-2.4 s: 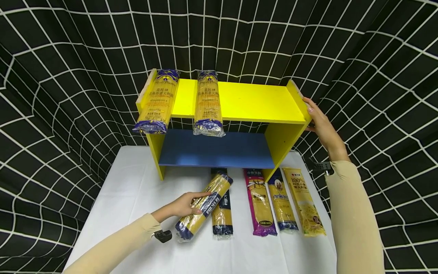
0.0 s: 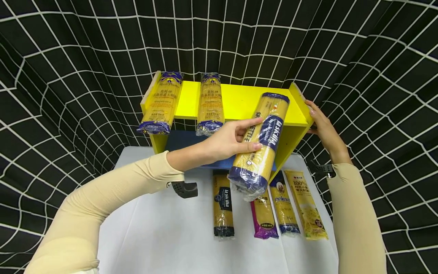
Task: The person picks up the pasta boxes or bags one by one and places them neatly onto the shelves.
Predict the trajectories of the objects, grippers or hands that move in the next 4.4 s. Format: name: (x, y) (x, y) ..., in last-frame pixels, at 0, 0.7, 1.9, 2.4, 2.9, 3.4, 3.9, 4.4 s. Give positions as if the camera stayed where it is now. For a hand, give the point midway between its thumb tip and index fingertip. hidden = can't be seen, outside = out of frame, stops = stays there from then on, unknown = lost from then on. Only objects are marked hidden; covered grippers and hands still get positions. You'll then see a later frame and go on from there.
yellow spaghetti bag with blue ends: (263, 140) (267, 109) (260, 114) (258, 115) (258, 114) (259, 114) (259, 114) (258, 108)
left hand: (266, 132) (271, 99) (264, 109) (262, 105) (274, 132) (269, 142) (270, 136) (268, 128)

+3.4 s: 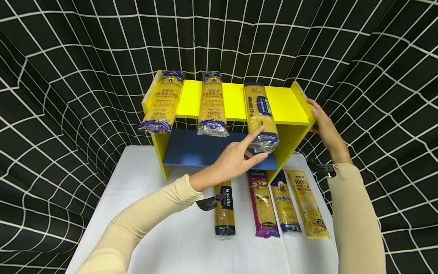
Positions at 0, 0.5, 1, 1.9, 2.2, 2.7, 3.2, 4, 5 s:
yellow spaghetti bag with blue ends: (260, 113) (260, 113) (260, 107) (257, 103) stops
left hand: (270, 141) (271, 136) (270, 128) (264, 119) (262, 119) (263, 121) (261, 137) (239, 186) (229, 197)

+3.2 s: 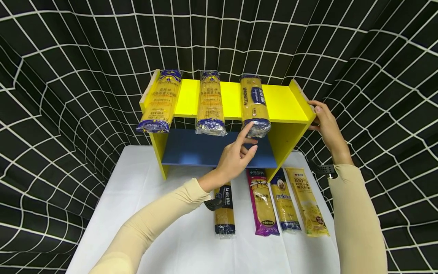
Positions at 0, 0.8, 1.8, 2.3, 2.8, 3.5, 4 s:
left hand: (259, 136) (238, 185) (228, 196) stops

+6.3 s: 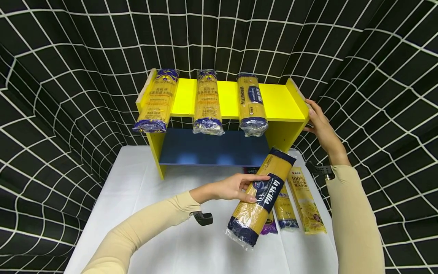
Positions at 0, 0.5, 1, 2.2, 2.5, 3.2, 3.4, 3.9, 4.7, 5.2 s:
La Sicilia spaghetti bag with dark navy label: (263, 196) (270, 185) (280, 175) (292, 144) (295, 135) (294, 129) (293, 127) (292, 126) (290, 120) (289, 116)
left hand: (266, 190) (272, 178) (282, 168) (298, 139) (300, 135) (301, 132) (305, 135) (302, 147) (300, 138) (301, 134)

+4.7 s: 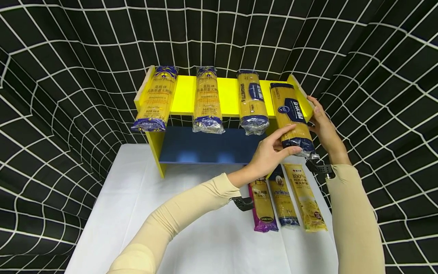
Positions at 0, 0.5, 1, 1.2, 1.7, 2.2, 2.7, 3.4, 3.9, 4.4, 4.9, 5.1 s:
La Sicilia spaghetti bag with dark navy label: (292, 118) (290, 114) (290, 114) (290, 113) (290, 114) (291, 112) (291, 106) (292, 103) stops
left hand: (302, 137) (303, 132) (307, 136) (310, 135) (310, 135) (308, 133) (309, 127) (312, 122) (311, 123) (319, 118) (269, 91) (205, 64)

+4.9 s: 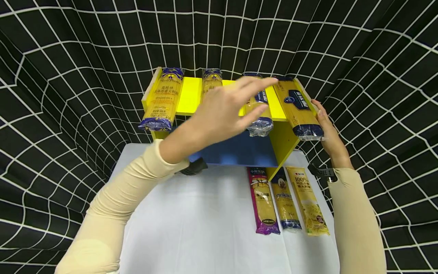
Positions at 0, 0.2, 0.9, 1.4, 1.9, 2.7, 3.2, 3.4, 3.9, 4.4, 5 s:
left hand: (275, 93) (212, 66) (153, 91) stops
right hand: (321, 105) (320, 105) (321, 104) (321, 107) (301, 158) (268, 197) (265, 197) (264, 196) (264, 196) (265, 200) (265, 202)

